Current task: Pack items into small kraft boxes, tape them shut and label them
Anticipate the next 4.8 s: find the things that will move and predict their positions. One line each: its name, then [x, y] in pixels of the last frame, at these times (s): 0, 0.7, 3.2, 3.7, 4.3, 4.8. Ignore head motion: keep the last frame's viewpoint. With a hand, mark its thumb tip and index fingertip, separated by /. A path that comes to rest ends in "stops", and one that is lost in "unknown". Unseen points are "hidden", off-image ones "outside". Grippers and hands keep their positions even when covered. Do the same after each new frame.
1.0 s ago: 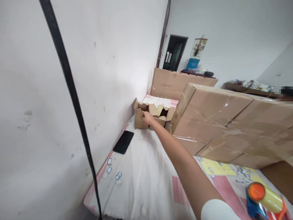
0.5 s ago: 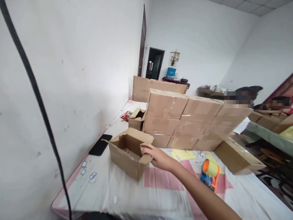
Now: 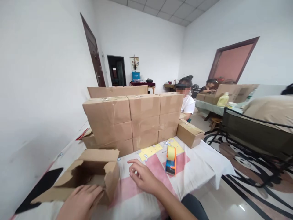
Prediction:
small kraft cardboard box: [87, 179] [124, 181] hidden hidden [124, 187] [124, 190]
red snack packet: hidden hidden hidden hidden [100, 159] [128, 185]
left hand: [97, 192]/[106, 183] [147, 193]/[152, 190] unknown
right hand: [131, 175]/[128, 175] [145, 173]/[144, 162] unknown

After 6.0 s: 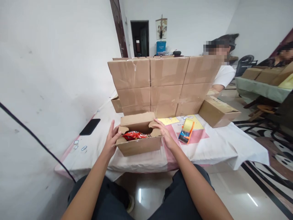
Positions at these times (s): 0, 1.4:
left hand: [122, 130]/[115, 120] [123, 136]/[129, 137]
right hand: [161, 129]/[152, 126] [156, 132]/[152, 128]

